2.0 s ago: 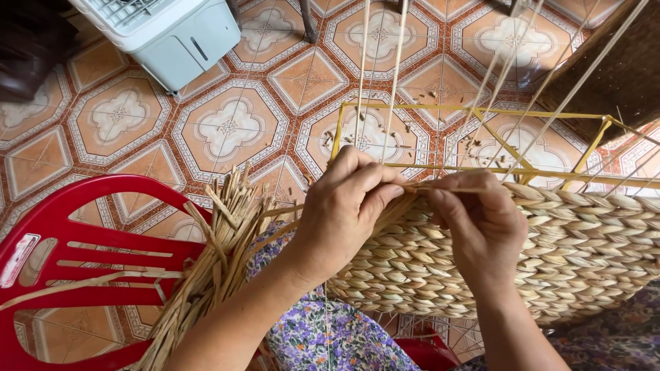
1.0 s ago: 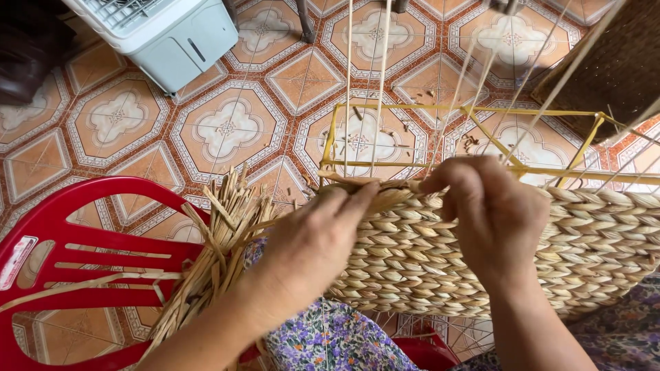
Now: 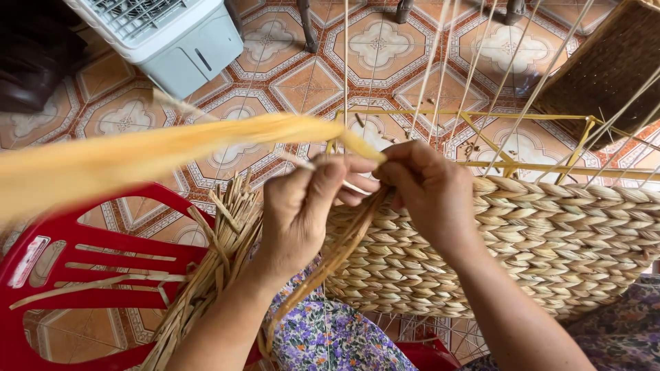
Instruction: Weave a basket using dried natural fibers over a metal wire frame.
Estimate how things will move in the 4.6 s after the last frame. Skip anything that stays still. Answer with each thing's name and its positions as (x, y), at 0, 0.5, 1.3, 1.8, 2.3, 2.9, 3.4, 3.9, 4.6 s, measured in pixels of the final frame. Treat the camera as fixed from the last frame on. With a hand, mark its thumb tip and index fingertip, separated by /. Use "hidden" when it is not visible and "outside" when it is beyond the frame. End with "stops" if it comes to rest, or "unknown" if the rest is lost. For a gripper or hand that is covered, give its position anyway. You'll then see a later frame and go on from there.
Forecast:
woven basket on yellow wire frame: (493, 232) (488, 232) (481, 231) (478, 231) (478, 233) (479, 236) (482, 238) (479, 238) (490, 233)
dried fiber weaving strands: (335, 139) (340, 190) (299, 180) (322, 155) (254, 162) (324, 205) (313, 193) (293, 173) (296, 198)
left hand: (336, 167)/(363, 177) (325, 191)/(309, 184) (323, 240)/(292, 213) (342, 174)/(338, 165) (321, 191)/(317, 158) (322, 221)/(286, 167) (296, 188)/(302, 189) (299, 222)/(290, 215) (303, 182)/(309, 164)
right hand: (390, 165)/(388, 159) (374, 172)/(380, 168) (347, 182)/(345, 170) (364, 176)/(363, 166) (354, 189)/(343, 174) (351, 175)/(356, 166) (331, 200)/(330, 183) (344, 183)/(350, 166) (370, 216)/(337, 177)

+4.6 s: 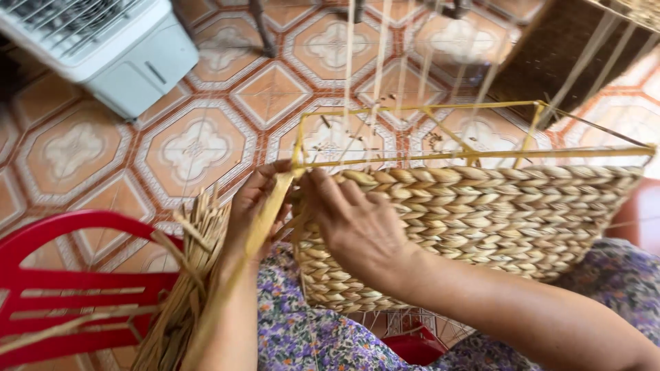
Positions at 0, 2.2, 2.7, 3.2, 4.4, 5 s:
woven basket on yellow wire frame: (459, 218) hidden hidden (375, 197) (376, 196) (422, 213)
dried fiber weaving strands: (273, 201) hidden hidden (245, 185) (246, 180) (253, 174)
right hand: (346, 212)/(311, 177) outside outside outside outside outside

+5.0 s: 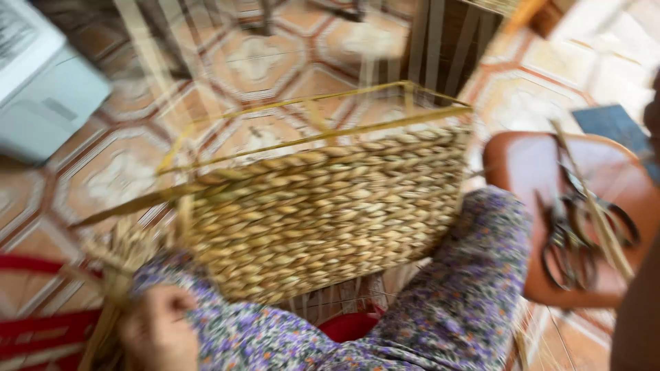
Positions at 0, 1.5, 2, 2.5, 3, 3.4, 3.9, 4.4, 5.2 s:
woven basket on yellow wire frame: (325, 206) (311, 215) (320, 207) (335, 199) (334, 196) (340, 194) (334, 195) (336, 195) (339, 193)
dried fiber weaving strands: (139, 204) (126, 236) (136, 217) (139, 205) (151, 204) (152, 195) (153, 189) (173, 185) (144, 208)
single thin tying strip: hidden (151, 200) (172, 212) (190, 223) (149, 235) (153, 243) (153, 243) (153, 243) (176, 219)
left hand: (157, 290)/(177, 293) (174, 229)/(147, 214) (164, 197)/(170, 195) (169, 198)/(171, 192) (192, 179)/(191, 169) (195, 188)/(196, 179) (191, 190)/(196, 173) (197, 196)/(198, 173) (172, 190)/(193, 187)
right hand: (607, 77)/(595, 81) (160, 167)/(154, 167) (170, 168)/(167, 157) (165, 191)/(170, 181) (137, 181)/(135, 179) (192, 156)/(177, 159) (217, 172)/(206, 166) (205, 188)/(188, 176) (202, 190)/(215, 172)

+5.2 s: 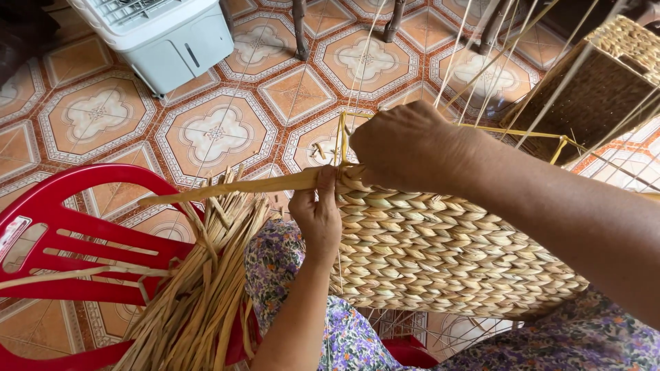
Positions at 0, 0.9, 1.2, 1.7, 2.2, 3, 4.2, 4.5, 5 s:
woven basket on yellow wire frame: (469, 232) (473, 223) (478, 232) (511, 234) (508, 231) stops
dried fiber weaving strands: (299, 181) (319, 195) (347, 219) (397, 177) (400, 190) (384, 208) (412, 193) (421, 192) (411, 204)
single thin tying strip: (338, 206) (357, 269) stops
left hand: (328, 173)/(339, 175) (326, 176)/(321, 163) (340, 201)/(349, 194) (355, 179)/(356, 174) (373, 195)/(378, 178) (367, 171)/(364, 167) (380, 179)/(377, 174) (382, 185)/(380, 177) (387, 196)/(389, 193)
right hand: (365, 186)/(382, 173) (403, 273)/(377, 236) (407, 271)/(384, 236) (386, 198)/(381, 161) (429, 215)/(439, 181) (393, 256)/(387, 244) (429, 189)/(420, 173) (452, 183)/(450, 183) (422, 229)/(422, 189)

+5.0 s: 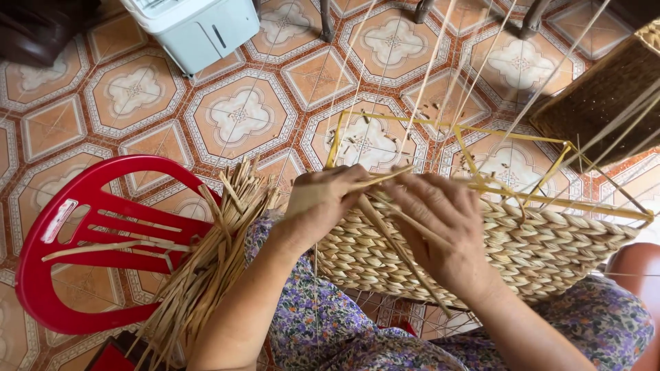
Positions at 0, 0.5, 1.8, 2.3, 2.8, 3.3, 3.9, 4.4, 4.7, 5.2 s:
woven basket on yellow wire frame: (464, 232) (467, 230) (473, 237) (480, 239) (478, 241) (476, 233) (480, 235) (477, 234) (480, 235) (482, 236)
dried fiber weaving strands: (382, 201) (389, 207) (405, 186) (403, 209) (420, 192) (421, 195) (403, 212) (441, 187) (433, 193) (419, 213)
left hand: (366, 190)/(367, 188) (361, 179)/(369, 182) (369, 182)/(366, 179) (373, 186)/(371, 180) (384, 188)/(380, 189) (380, 177)/(385, 179) (386, 174)/(385, 169) (399, 190)/(398, 179) (395, 187)/(398, 182) (411, 195)/(413, 190)
right hand: (384, 225)/(384, 190) (429, 217)/(425, 208) (390, 269)/(380, 259) (416, 211)/(408, 178) (423, 201)/(422, 175) (476, 206)/(461, 198) (400, 262)/(397, 257) (536, 197)/(486, 193) (433, 212)/(418, 177) (429, 211)/(433, 183)

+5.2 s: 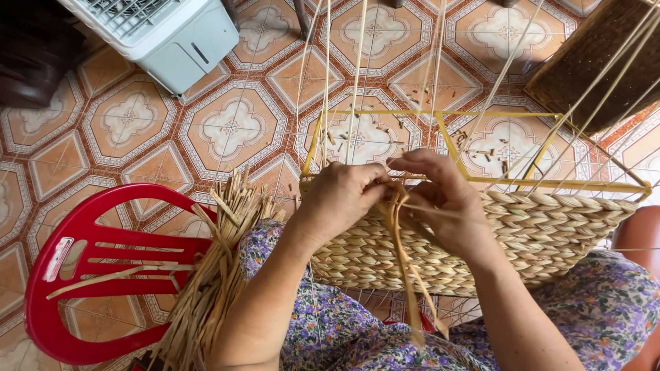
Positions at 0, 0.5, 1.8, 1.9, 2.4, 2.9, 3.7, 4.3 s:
dried fiber weaving strands: (397, 206) (404, 203) (415, 226) (434, 208) (401, 184) (442, 186) (417, 217) (437, 197)
left hand: (387, 189)/(389, 184) (387, 187)/(389, 184) (390, 201)/(398, 185) (398, 202)/(404, 193) (389, 182)/(386, 176) (410, 204)/(415, 180) (402, 179)/(394, 175) (413, 187)/(413, 178)
right hand: (406, 202)/(405, 174) (422, 192)/(427, 184) (460, 272)/(442, 239) (500, 241)/(455, 207) (412, 203)/(405, 193) (457, 194)/(460, 186) (440, 269)/(427, 271) (450, 214)/(437, 177)

